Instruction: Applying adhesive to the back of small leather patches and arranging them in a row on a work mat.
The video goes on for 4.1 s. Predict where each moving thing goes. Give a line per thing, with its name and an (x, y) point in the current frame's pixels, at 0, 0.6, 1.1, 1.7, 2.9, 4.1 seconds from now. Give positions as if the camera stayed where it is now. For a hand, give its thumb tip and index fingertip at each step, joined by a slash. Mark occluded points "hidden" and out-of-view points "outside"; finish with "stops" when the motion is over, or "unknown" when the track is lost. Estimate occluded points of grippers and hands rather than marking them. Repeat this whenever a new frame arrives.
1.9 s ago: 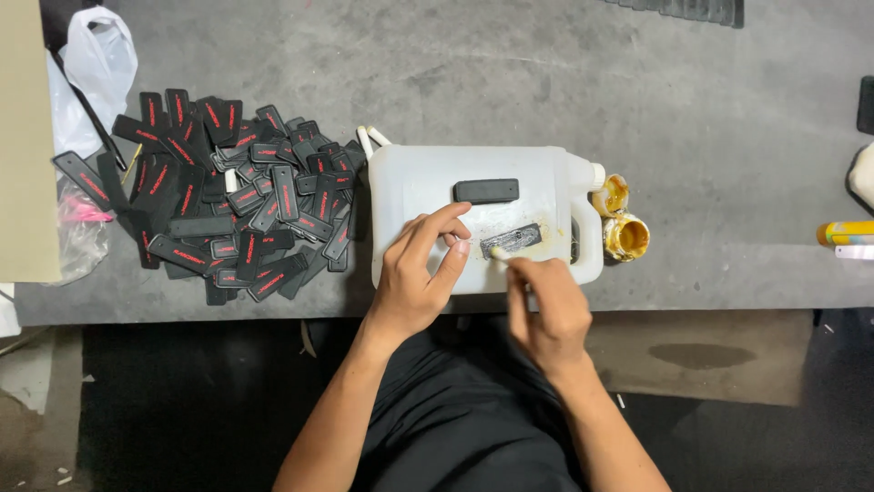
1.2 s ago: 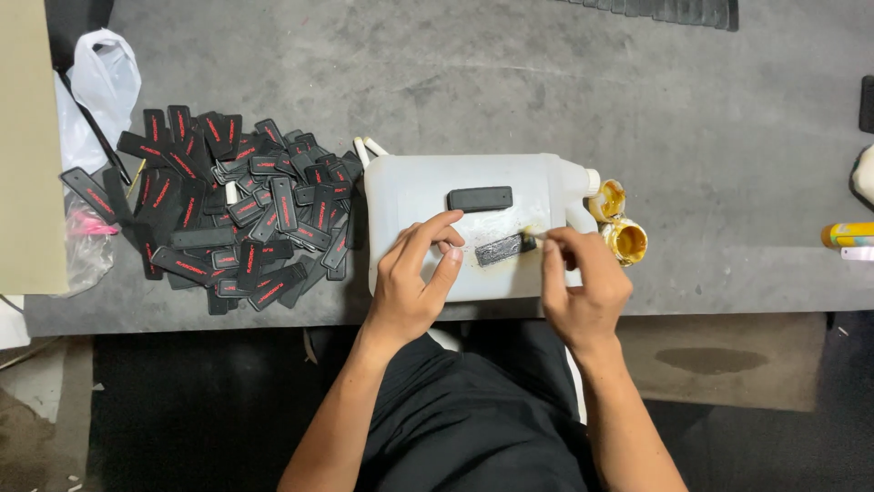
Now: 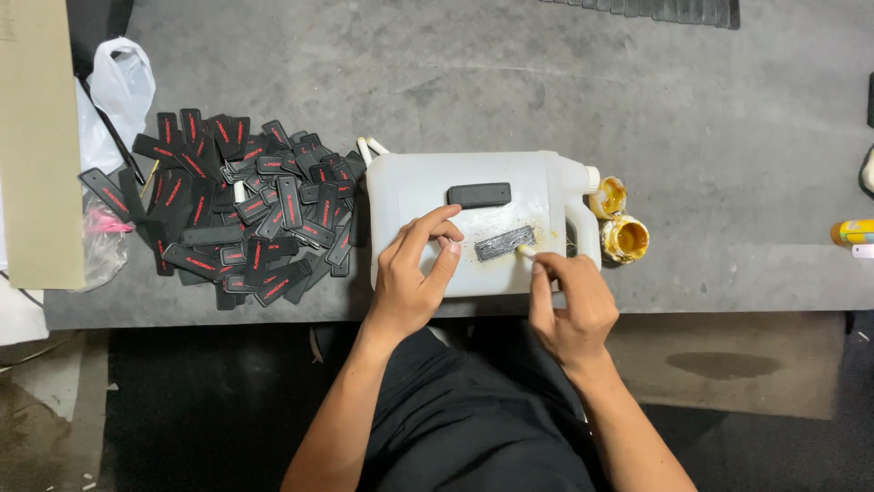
white glue applicator stick: (533, 256) (510, 267) (520, 254) (634, 264) (620, 270) (620, 270)
black leather patch: (504, 243) (504, 243) (504, 243) (504, 243) (511, 248) (510, 262)
left hand: (451, 242)/(457, 210) (452, 245)/(458, 211) (455, 245)/(459, 212) (458, 248)/(465, 217) (499, 263)/(510, 237) (504, 274)/(512, 247)
right hand: (540, 260)/(535, 259) (514, 274)/(511, 275) (530, 263)/(523, 258) (630, 281)/(639, 285) (517, 293)/(510, 282) (533, 280)/(523, 286)

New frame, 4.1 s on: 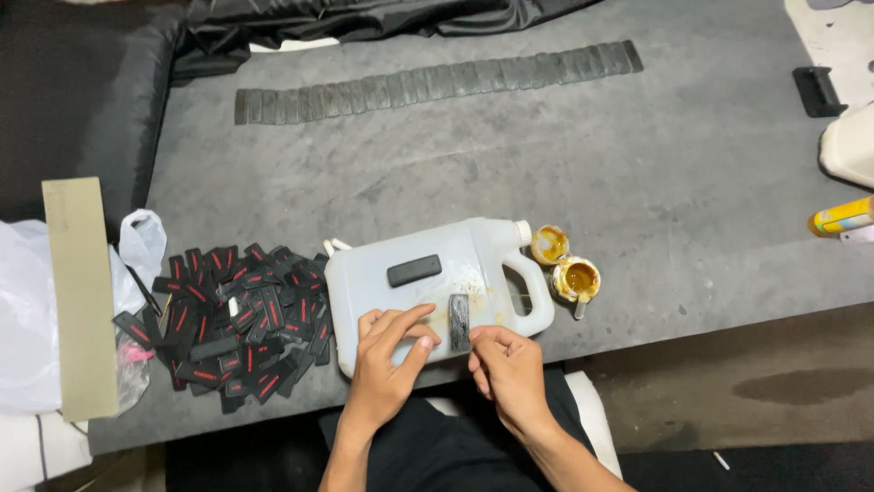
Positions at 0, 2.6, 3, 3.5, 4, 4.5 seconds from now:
white glue applicator stick: (580, 309) (580, 309) (580, 309) (580, 306) (608, 293) (611, 272)
black leather patch: (459, 321) (638, 59) stops
black leather patch: (414, 269) (414, 269) (414, 269) (398, 268) (436, 307) (440, 305)
left hand: (428, 337)/(434, 311) (341, 329)/(353, 334) (410, 293)/(397, 256) (395, 285)/(387, 263) (434, 323)/(422, 297) (437, 319)/(426, 296)
right hand: (475, 336)/(466, 343) (679, 170)/(674, 167) (605, 331)/(609, 307) (573, 316)/(580, 315) (614, 309)/(614, 298) (615, 287)/(625, 276)

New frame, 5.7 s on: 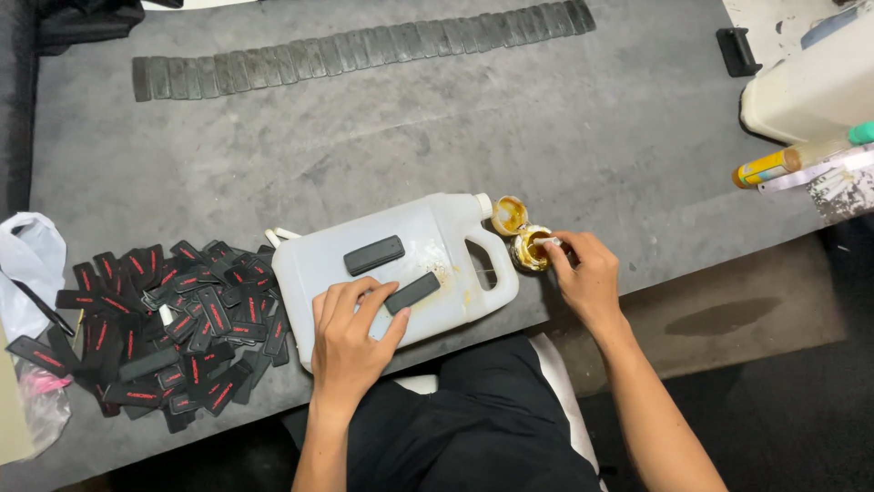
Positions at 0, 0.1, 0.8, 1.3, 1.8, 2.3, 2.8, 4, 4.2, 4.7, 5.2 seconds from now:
white glue applicator stick: (548, 242) (548, 243) (582, 271) (511, 276) (390, 316) (395, 290) (384, 308) (416, 283) (401, 293) (417, 276) (421, 289)
left hand: (403, 308)/(397, 288) (406, 305)/(395, 289) (391, 312)/(383, 289) (378, 317)/(372, 300) (354, 314)/(356, 298) (342, 312)/(346, 293) (338, 313)/(345, 293) (343, 313)/(350, 295) stops
right hand: (549, 244)/(551, 240) (551, 240)/(554, 238) (605, 266)/(603, 261) (521, 274)/(529, 266) (393, 318)/(392, 308) (406, 291)/(401, 284) (397, 310)/(391, 306) (430, 282)/(427, 279) (412, 293)/(407, 291) (429, 275)/(425, 273) (434, 290)/(429, 288)

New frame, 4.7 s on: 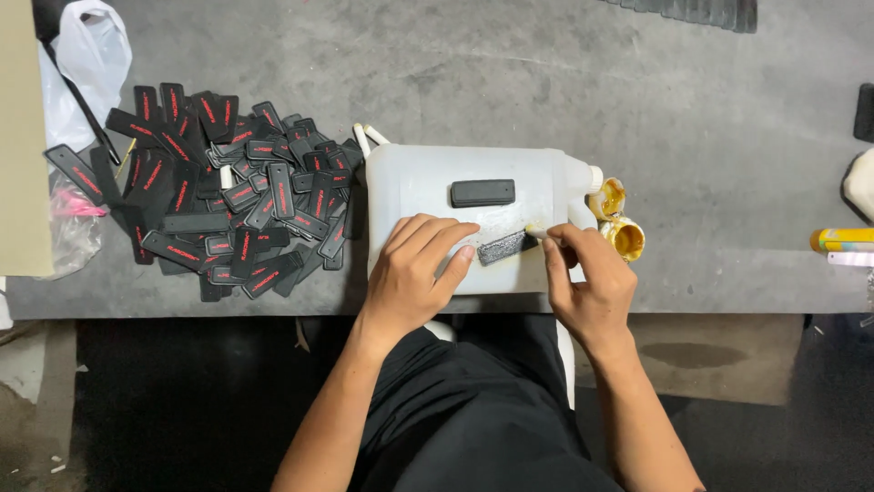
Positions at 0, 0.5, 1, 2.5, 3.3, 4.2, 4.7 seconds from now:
white glue applicator stick: (542, 234) (546, 249) (505, 269) (651, 267) (626, 272) hidden hidden
black leather patch: (507, 246) (507, 246) (507, 246) (507, 246) (514, 245) (661, 254) (759, 120)
left hand: (471, 246)/(479, 230) (473, 247)/(479, 231) (472, 247)/(481, 230) (493, 269)/(490, 251) (508, 262)/(516, 246) (692, 271)/(695, 258) (664, 232)/(651, 209)
right hand: (552, 237)/(549, 234) (557, 254)/(552, 250) (512, 275)/(513, 270) (646, 284)/(655, 293) (620, 290)/(655, 287) (677, 272)/(662, 273) (788, 124)/(781, 127)

